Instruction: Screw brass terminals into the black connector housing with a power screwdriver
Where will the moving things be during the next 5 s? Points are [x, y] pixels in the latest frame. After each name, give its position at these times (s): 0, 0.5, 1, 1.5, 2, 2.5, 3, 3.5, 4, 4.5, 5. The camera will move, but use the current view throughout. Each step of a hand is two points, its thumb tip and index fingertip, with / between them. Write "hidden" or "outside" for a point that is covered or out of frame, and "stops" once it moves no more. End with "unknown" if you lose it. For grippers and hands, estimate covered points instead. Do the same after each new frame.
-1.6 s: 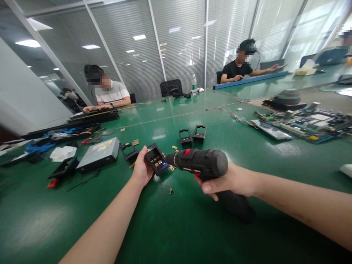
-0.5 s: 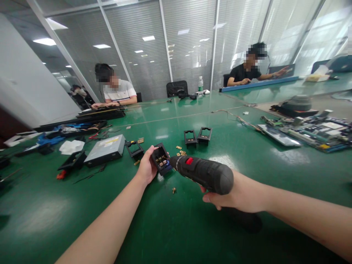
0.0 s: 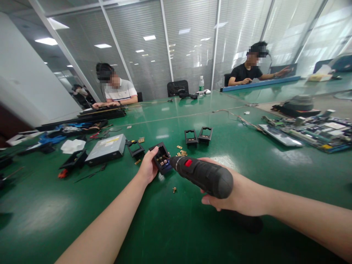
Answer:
left hand: [159, 147]/[163, 148] [163, 154]/[162, 148] stops
right hand: [202, 205]/[194, 160] [202, 206]/[194, 161] [203, 206]/[194, 164] [202, 206]/[193, 165] [202, 209]/[192, 164] [202, 210]/[193, 163] [202, 211]/[194, 162] [202, 210]/[194, 163] [202, 211]/[193, 164] [202, 213]/[192, 166] [202, 211]/[192, 168]

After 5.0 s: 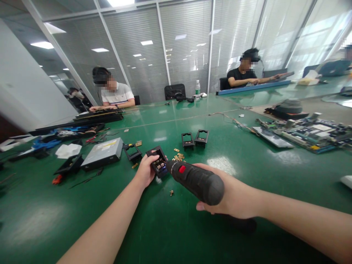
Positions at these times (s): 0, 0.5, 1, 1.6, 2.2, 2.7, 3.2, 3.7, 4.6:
black and red power screwdriver: [201, 184] [201, 183] [201, 184] [200, 186] [209, 170] [207, 172] [205, 173] [204, 174] [202, 179]
right hand: [199, 213]/[189, 171] [201, 211]/[189, 172] [199, 212]/[188, 170] [202, 218]/[194, 197] [207, 199]/[195, 182] [205, 204]/[195, 186] [203, 205]/[193, 186] [204, 207]/[196, 188] [201, 212]/[202, 199]

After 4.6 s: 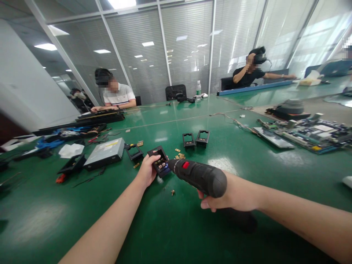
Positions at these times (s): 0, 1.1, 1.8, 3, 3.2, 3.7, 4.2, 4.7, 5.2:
right hand: [202, 211]/[203, 198] [202, 211]/[202, 198] [202, 210]/[202, 197] [202, 209]/[203, 198] [202, 209]/[201, 196] [202, 210]/[204, 199] [202, 208]/[197, 193] [207, 222]/[202, 202] [206, 219]/[209, 205]

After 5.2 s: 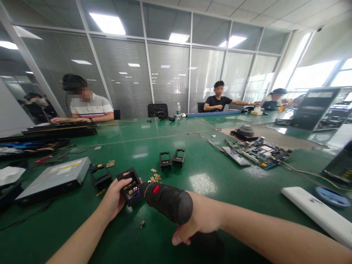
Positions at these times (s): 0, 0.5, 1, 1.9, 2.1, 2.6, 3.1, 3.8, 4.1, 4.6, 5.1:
black and red power screwdriver: [171, 203] [171, 203] [174, 201] [172, 206] [173, 206] [173, 206] [175, 204] [174, 207] [175, 207] [172, 210] [174, 211]
left hand: [134, 180]/[135, 175] [134, 179]/[135, 175] [134, 180]/[135, 176] [134, 180]/[135, 175] [134, 180]/[134, 175] [134, 180]/[135, 176] [134, 179]/[135, 176] [133, 180]/[134, 176] [134, 181]/[133, 177] [133, 181]/[134, 177] [124, 174]/[134, 176]
right hand: [175, 257]/[181, 238] [175, 255]/[182, 238] [176, 246]/[177, 229] [175, 251]/[181, 237] [176, 251]/[185, 239] [177, 249]/[184, 239] [178, 248]/[167, 228] [177, 250]/[177, 230] [178, 253]/[177, 233] [177, 256]/[177, 237] [177, 257]/[173, 232]

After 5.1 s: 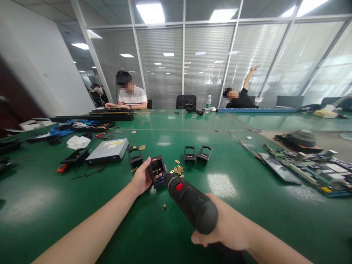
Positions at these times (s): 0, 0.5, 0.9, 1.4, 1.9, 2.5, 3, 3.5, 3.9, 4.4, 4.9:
black and red power screwdriver: [195, 205] [201, 198] [201, 203] [206, 193] [203, 194] [195, 205] [200, 214] [201, 218] [199, 221] [199, 217] [197, 222]
right hand: [195, 249]/[192, 224] [199, 243]/[202, 227] [197, 239]/[200, 219] [202, 230]/[195, 209] [202, 234]/[192, 207] [194, 246]/[199, 233] outside/[206, 255] outside/[199, 247] outside/[196, 245] outside/[201, 256] outside/[195, 247]

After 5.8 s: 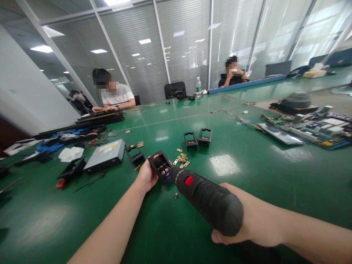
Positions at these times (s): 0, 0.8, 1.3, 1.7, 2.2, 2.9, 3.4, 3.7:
right hand: [218, 251]/[215, 225] [217, 249]/[206, 213] [214, 250]/[217, 227] [216, 250]/[213, 223] [217, 254]/[212, 226] [217, 249]/[217, 228] [216, 252]/[215, 227] [217, 254]/[213, 227]

